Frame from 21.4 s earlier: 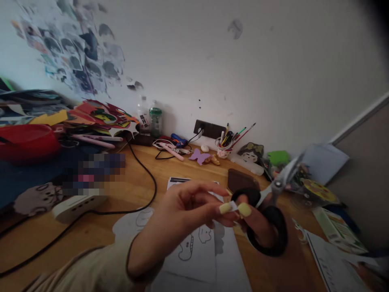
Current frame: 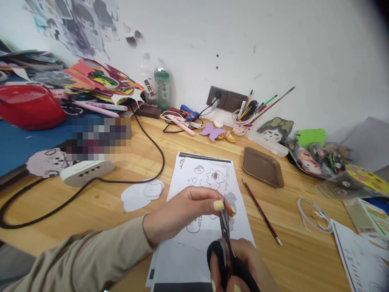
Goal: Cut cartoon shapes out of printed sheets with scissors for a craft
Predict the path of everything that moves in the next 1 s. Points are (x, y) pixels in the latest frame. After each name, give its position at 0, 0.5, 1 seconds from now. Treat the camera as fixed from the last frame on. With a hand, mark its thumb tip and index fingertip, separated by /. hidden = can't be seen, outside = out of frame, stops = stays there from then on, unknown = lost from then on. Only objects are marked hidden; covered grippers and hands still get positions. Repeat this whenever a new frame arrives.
right hand: (230, 282)/(218, 285) (230, 287)/outside (229, 287)/(219, 288)

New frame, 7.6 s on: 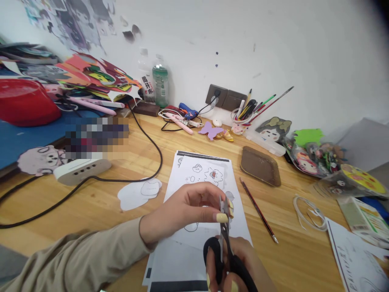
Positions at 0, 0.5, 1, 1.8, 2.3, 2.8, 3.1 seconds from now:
left hand: (226, 219)/(228, 206) (226, 218)/(230, 207) (227, 219)/(228, 208) (228, 219)/(230, 210) (228, 218)/(231, 209) (227, 216)/(235, 210) (227, 218)/(238, 206)
right hand: (228, 279)/(214, 285) (227, 281)/(216, 289) (229, 279)/(214, 283) (230, 285)/(217, 290) stops

